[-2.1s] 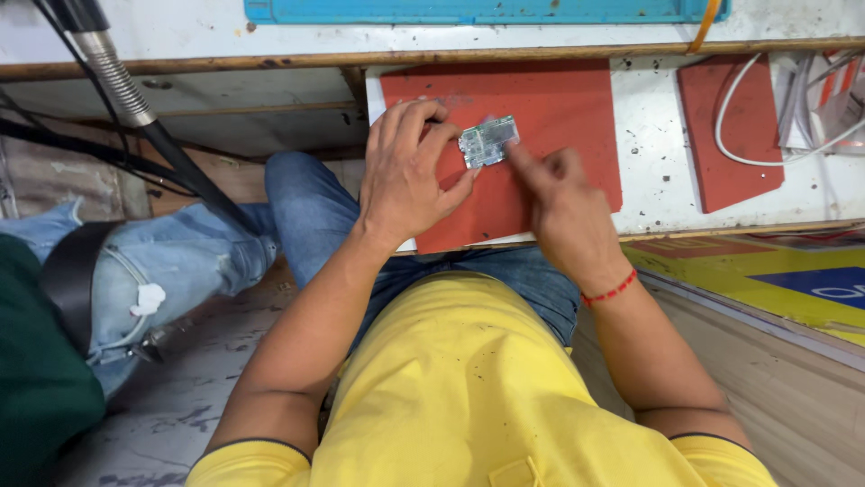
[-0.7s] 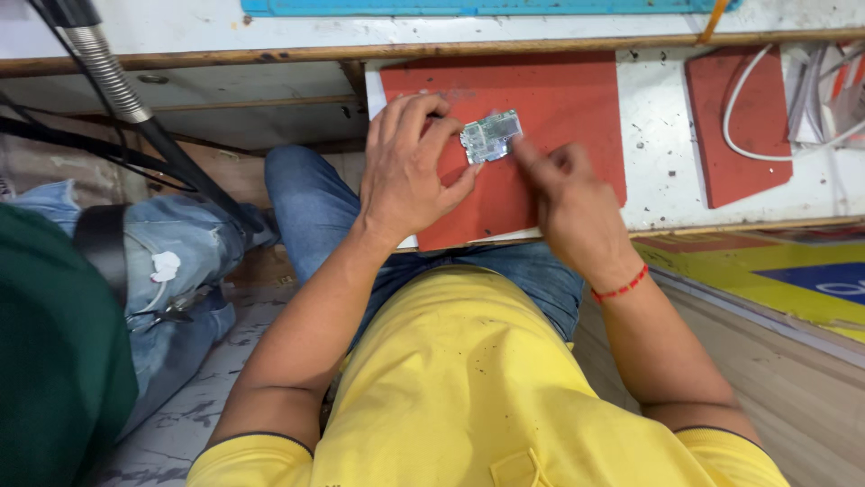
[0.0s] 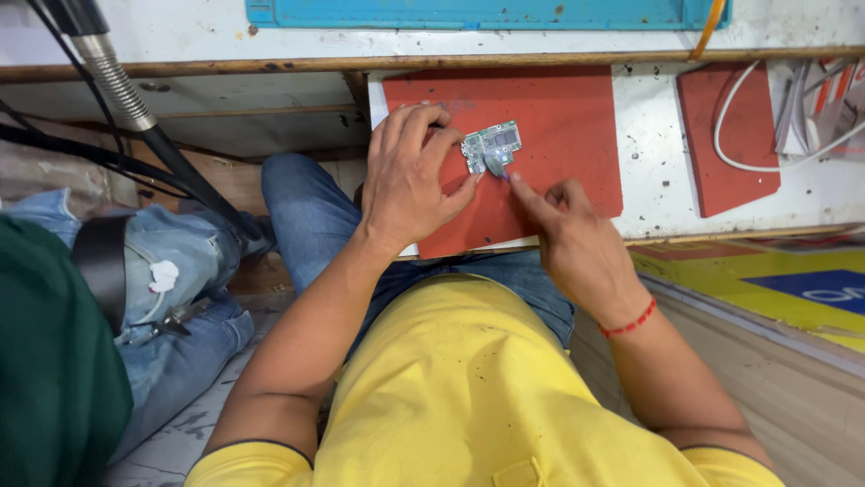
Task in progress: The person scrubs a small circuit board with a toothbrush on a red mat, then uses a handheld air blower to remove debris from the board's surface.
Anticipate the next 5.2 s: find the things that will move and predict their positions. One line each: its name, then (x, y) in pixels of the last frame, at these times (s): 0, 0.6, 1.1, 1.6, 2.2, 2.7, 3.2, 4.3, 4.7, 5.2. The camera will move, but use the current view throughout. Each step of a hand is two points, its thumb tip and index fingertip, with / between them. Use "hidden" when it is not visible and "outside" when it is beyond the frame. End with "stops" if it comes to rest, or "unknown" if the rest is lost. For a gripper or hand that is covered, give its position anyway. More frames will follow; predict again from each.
purple toothbrush: (507, 176) (482, 178) (485, 169) (501, 156) (542, 129) (617, 157) (616, 127) stops
black handheld air blower with hose: (77, 15) (77, 15) (77, 15) (77, 15) (77, 15) (57, 31) (451, 220) (340, 212) (349, 206) (361, 220)
small green circuit board: (491, 146) (487, 155) (486, 149) (489, 150) (489, 146) (483, 154) (483, 154) (470, 172) stops
left hand: (473, 180)/(456, 138) (469, 185)/(458, 140) (467, 183)/(454, 139) (471, 181)/(456, 134) (473, 184)/(460, 142) (126, 61)/(51, 30) (407, 218)/(405, 172) (379, 171)/(393, 167) (393, 170)/(402, 164) (396, 178)/(401, 168)
right hand: (543, 220)/(509, 170) (530, 207)/(502, 162) (526, 201)/(498, 157) (538, 198)/(508, 154) (561, 182)/(550, 140) (626, 183)/(645, 159) (520, 233)/(550, 196) (510, 166)/(481, 143) (500, 174)/(486, 142) (504, 172)/(498, 142)

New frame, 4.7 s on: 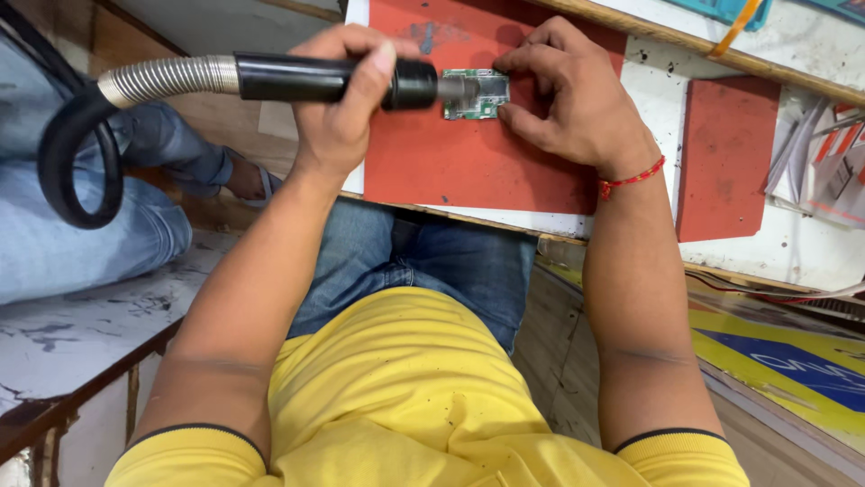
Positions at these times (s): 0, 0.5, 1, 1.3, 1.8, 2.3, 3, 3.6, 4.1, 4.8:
black handheld air blower with hose: (322, 80) (329, 95) (297, 82) (289, 59) (318, 83) (332, 116) (339, 99) (340, 92) (341, 92) (354, 100)
small green circuit board: (476, 93) (477, 93) (489, 90) (496, 79) (492, 86) (490, 95) (496, 82) stops
left hand: (386, 54)/(400, 55) (387, 60)/(397, 56) (366, 57)/(378, 53) (363, 46)/(376, 44) (391, 70)/(394, 52) (401, 103)/(408, 85) (405, 91)/(410, 70) (409, 84)/(411, 62) (418, 87)/(414, 61) (422, 90)/(421, 65)
right hand: (510, 111)/(504, 67) (516, 109)/(518, 69) (519, 103)/(507, 56) (530, 106)/(522, 55) (529, 102)/(522, 53) (527, 111)/(521, 63) (531, 107)/(525, 55) (532, 104)/(525, 52) stops

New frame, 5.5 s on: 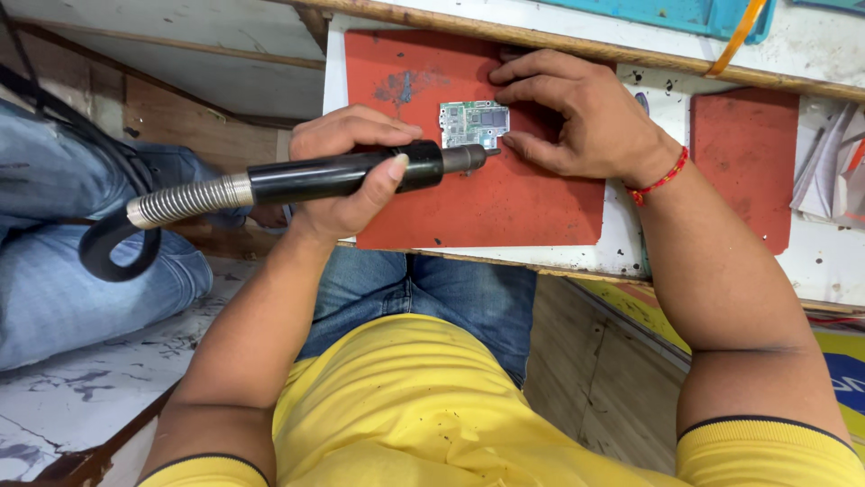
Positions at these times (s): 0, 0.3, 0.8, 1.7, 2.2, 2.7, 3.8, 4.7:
black handheld air blower with hose: (333, 176) (321, 154) (324, 162) (340, 175) (338, 169) stops

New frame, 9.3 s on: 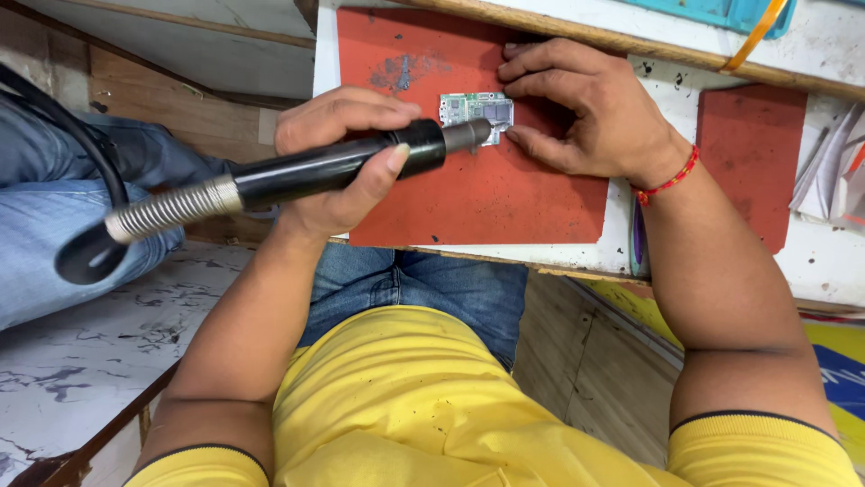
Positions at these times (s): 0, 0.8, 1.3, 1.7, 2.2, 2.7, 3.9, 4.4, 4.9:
black handheld air blower with hose: (324, 166) (324, 160) (331, 162) (318, 148) (326, 163) (325, 167) (327, 160) (314, 169) (320, 157)
small green circuit board: (477, 115) (481, 127) (482, 119) (484, 123) (483, 116) (487, 123) (503, 122) stops
left hand: (400, 144)/(395, 112) (397, 146)/(397, 117) (400, 143)/(401, 117) (398, 139)/(399, 113) (395, 142)/(396, 117) (391, 138)/(391, 113) (399, 136)/(398, 111) (376, 137)/(374, 113) (386, 141)/(384, 113)
right hand: (515, 133)/(508, 93) (520, 141)/(512, 97) (524, 140)/(516, 97) (523, 140)/(516, 97) (525, 138)/(517, 95) (524, 141)/(515, 94) (526, 148)/(514, 87) (522, 151)/(511, 93) (519, 149)/(508, 91)

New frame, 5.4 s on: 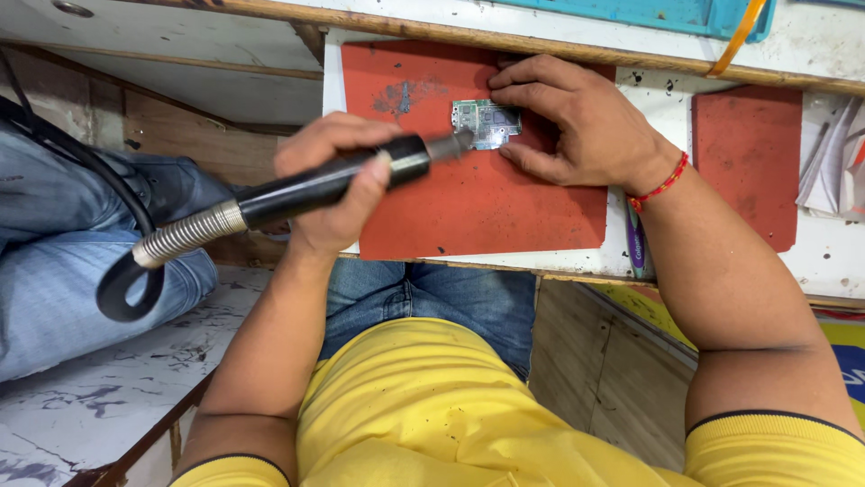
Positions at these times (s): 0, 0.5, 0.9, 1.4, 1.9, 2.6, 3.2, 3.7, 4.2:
small green circuit board: (485, 123) (480, 117) (475, 124) (469, 124) stops
left hand: (386, 162)/(383, 137) (380, 150)/(375, 122) (388, 153)/(383, 123) (398, 164)/(392, 132) (397, 155)/(390, 123) (397, 157)/(392, 126) (392, 154)/(387, 127) stops

